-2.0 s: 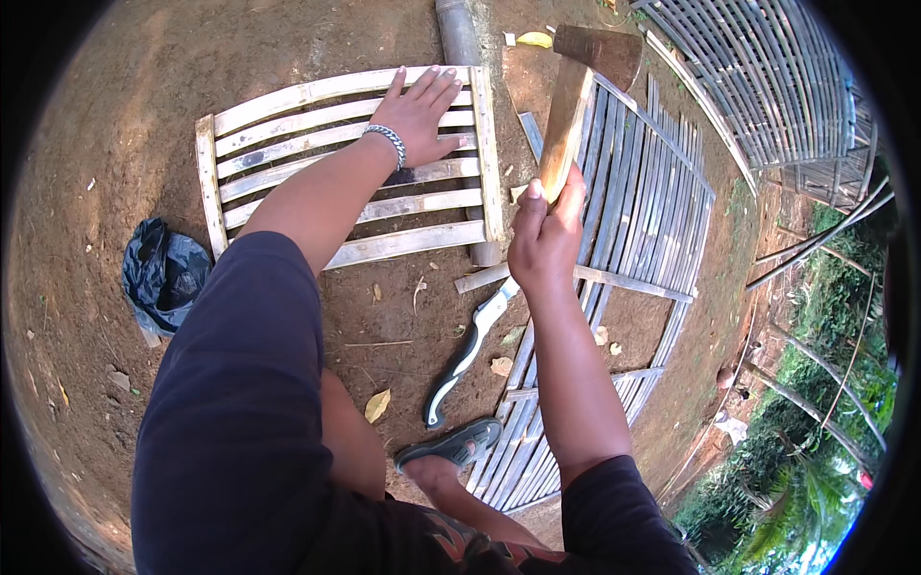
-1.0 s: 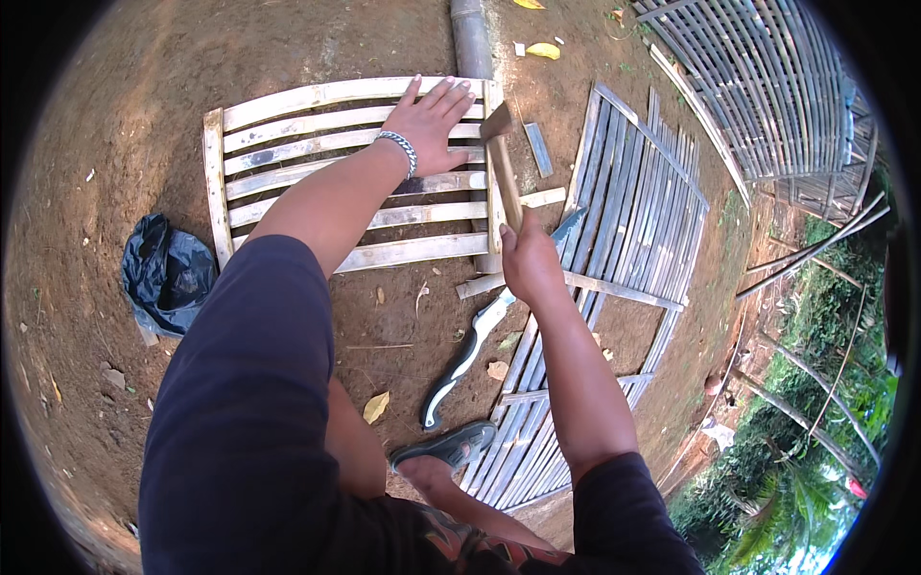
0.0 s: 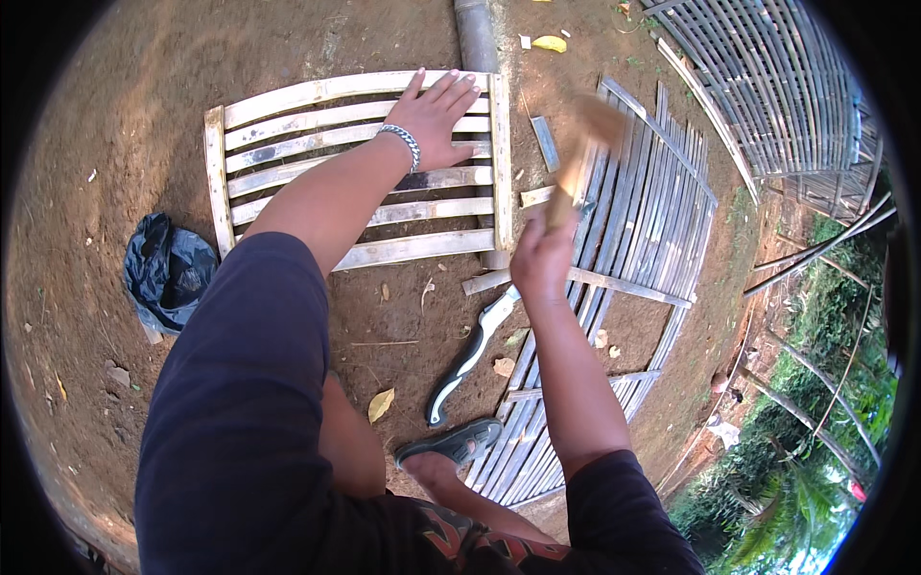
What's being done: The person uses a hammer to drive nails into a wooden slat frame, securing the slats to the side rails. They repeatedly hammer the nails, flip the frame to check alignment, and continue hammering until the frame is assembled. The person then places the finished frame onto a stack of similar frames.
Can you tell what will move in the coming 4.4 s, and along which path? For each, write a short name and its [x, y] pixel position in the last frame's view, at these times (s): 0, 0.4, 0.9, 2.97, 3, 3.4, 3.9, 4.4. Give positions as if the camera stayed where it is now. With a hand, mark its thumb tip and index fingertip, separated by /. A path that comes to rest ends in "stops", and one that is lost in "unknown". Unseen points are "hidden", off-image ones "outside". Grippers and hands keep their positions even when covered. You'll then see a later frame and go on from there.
wooden-handled hatchet: [576, 170] [519, 175] [565, 357] [513, 154] [509, 160] [561, 165] [526, 155] [545, 153]
right hand: [537, 207]/[549, 210] [519, 223]/[534, 224] [555, 396]/[564, 390] [509, 211]/[524, 192] [505, 215]/[520, 196] [526, 211]/[550, 190] [518, 209]/[536, 193] [519, 202]/[524, 194]

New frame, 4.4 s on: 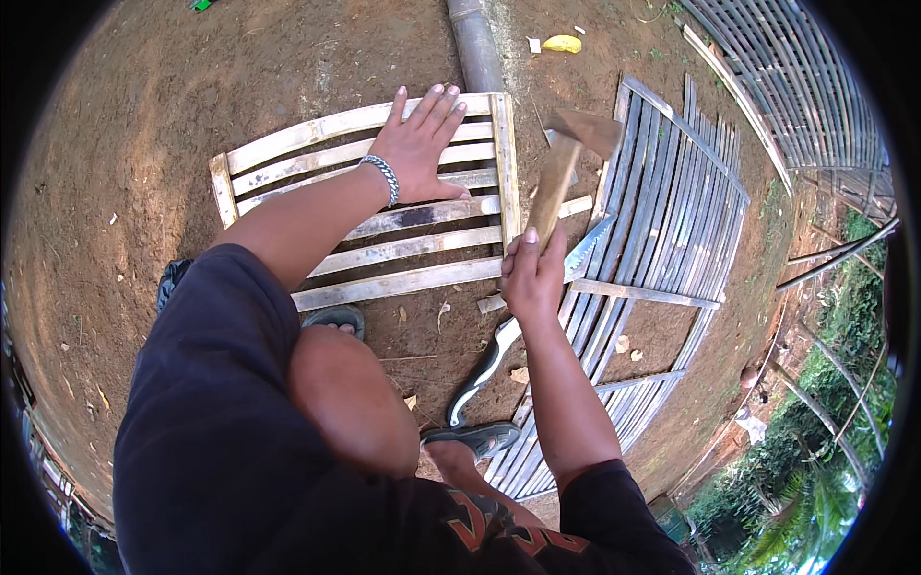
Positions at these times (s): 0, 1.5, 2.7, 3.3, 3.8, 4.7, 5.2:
wooden-handled hatchet: [557, 175] [601, 179] [529, 173] [540, 158] [592, 121] [598, 161] [590, 221]
right hand: [528, 231]/[536, 217] [549, 236]/[571, 213] [527, 237]/[544, 222] [549, 220]/[562, 191] [569, 201]/[590, 163] [576, 219]/[591, 205] [560, 266]/[565, 262]

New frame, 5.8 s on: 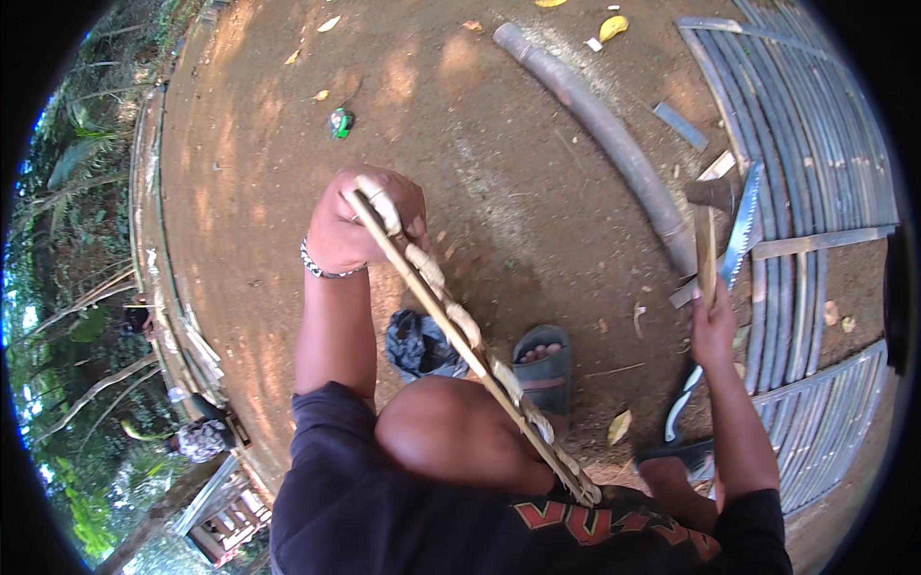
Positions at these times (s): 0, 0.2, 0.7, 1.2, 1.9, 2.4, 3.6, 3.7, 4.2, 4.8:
wooden-handled hatchet: [705, 241] [686, 241] [751, 248] [733, 278] [660, 141] [652, 127] [642, 139] [645, 147] [657, 131] [703, 190]
pale bamboo slat frame: [460, 338] [434, 377] [553, 237] [561, 226] [554, 223] [547, 226] stops
left hand: [392, 260]/[394, 229] [354, 305]/[372, 282] [561, 123]/[553, 123] [578, 132]/[549, 107] [559, 119]/[545, 126] [561, 123]/[542, 126] [629, 205]/[620, 147] [627, 207]/[617, 153] [629, 206]/[622, 151] [498, 180]/[476, 161]
right hand: [697, 290]/[708, 272] [681, 290]/[693, 267] [735, 296]/[745, 277] [716, 330]/[728, 312] [679, 202]/[689, 172] [671, 184]/[684, 166] [688, 192]/[676, 153] [688, 187]/[671, 149] [701, 183]/[693, 148] [696, 246]/[702, 235]

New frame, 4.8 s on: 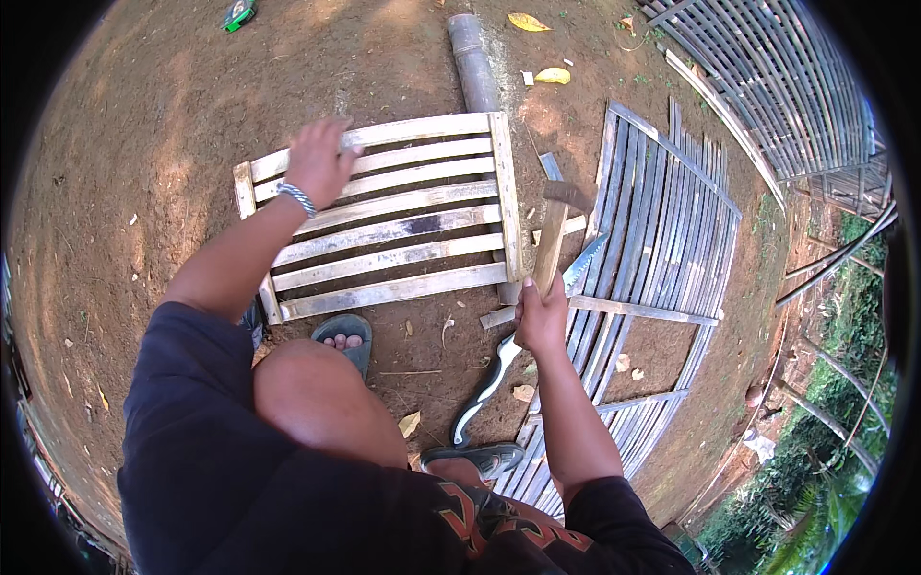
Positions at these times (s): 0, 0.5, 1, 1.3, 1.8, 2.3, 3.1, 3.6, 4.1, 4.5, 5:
wooden-handled hatchet: [551, 237] [541, 219] [524, 153] [516, 150] [523, 131] [537, 126] [569, 213] [572, 296] [587, 299] [569, 312] [569, 344]
pale bamboo slat frame: [384, 216] [385, 223] [383, 226] [380, 227] [375, 228] [375, 227] [391, 226] [405, 197] [440, 190] [407, 183] [342, 221]
left hand: [358, 148]/[346, 120] [346, 142]/[328, 141] [344, 138]/[325, 141] [343, 139]/[321, 144] [342, 134]/[317, 142] [345, 131]/[318, 139] [342, 151]/[321, 163] [320, 124]/[304, 140] [344, 169]/[344, 192] [321, 138]/[306, 150] [287, 125]/[250, 147]
right hand: [526, 281]/[532, 272] [529, 253]/[540, 239] [530, 198]/[544, 176] [526, 198]/[542, 173] [538, 188]/[547, 158] [548, 185]/[558, 158] [551, 252]/[556, 244] [548, 321]/[547, 317] [561, 321]/[562, 315] [540, 334]/[542, 330] [539, 364]/[557, 358]

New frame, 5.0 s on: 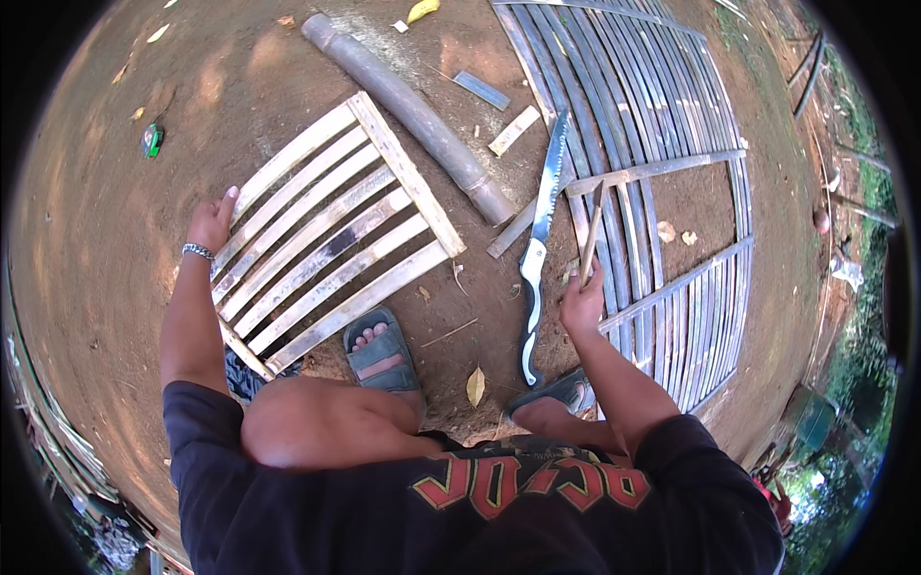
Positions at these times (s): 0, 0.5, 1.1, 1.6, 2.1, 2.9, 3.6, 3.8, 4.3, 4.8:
wooden-handled hatchet: [591, 237] [616, 262] [605, 257] stops
pale bamboo slat frame: [328, 234] [335, 237] [312, 244] stops
thick gray bamboo pole: [413, 112] [413, 112] [399, 105] [217, 281] outside [228, 440] stops
left hand: [236, 189]/[221, 223] [258, 198]/[242, 195] [273, 247]/[263, 237] [391, 481]/[391, 485] [590, 544]/[587, 539] [622, 550]/[624, 541] [636, 538]/[645, 529] [647, 519]/[659, 507] [597, 541]/[614, 513] [597, 533]/[622, 509]
right hand: [574, 272]/[592, 258] [592, 294]/[620, 283] [482, 219]/[497, 177] [492, 317]/[489, 292] [576, 547]/[546, 500] [596, 544]/[579, 528] [540, 573]/[524, 559] [550, 566]/[536, 549] [544, 544]/[527, 528] [554, 547]/[536, 530]

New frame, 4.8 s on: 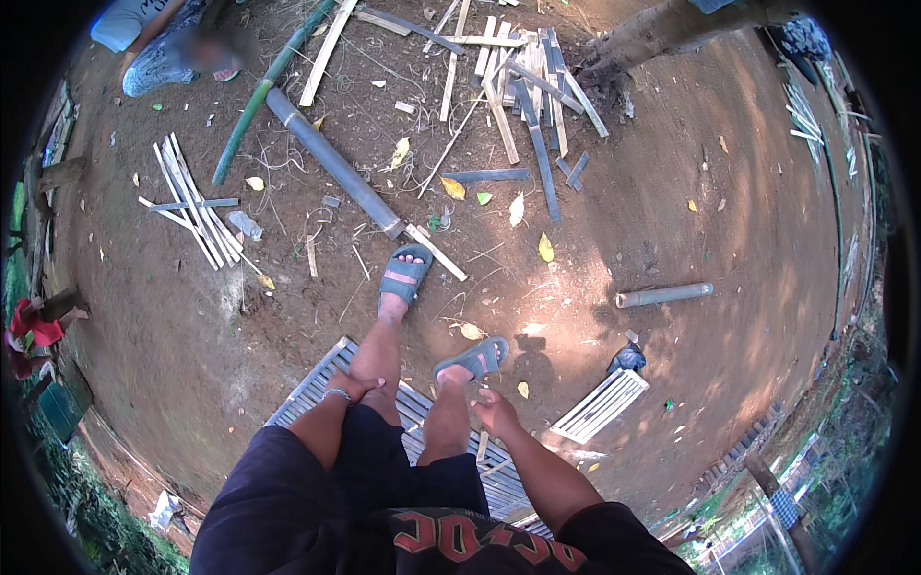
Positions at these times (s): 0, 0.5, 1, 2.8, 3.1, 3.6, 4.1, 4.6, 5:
flat dark bamboo strip: hidden hidden hidden [490, 270] [472, 384] [522, 453] [539, 442] [562, 433] [565, 432]
left hand: [384, 383]/[341, 380] [384, 385]/[330, 368] [379, 378]/[331, 371] [324, 345]/[298, 335] [322, 305]/[304, 289] [548, 355]/[547, 337] [595, 418]/[600, 406] [596, 416]/[607, 413] [596, 415]/[606, 413]
right hand: [470, 402]/[482, 391] [476, 411]/[486, 401] [473, 406]/[483, 394] [471, 289]/[485, 284] [456, 389]/[459, 390] [513, 453]/[512, 449] [533, 440]/[533, 438] [552, 431]/[554, 434] [554, 430]/[559, 433]

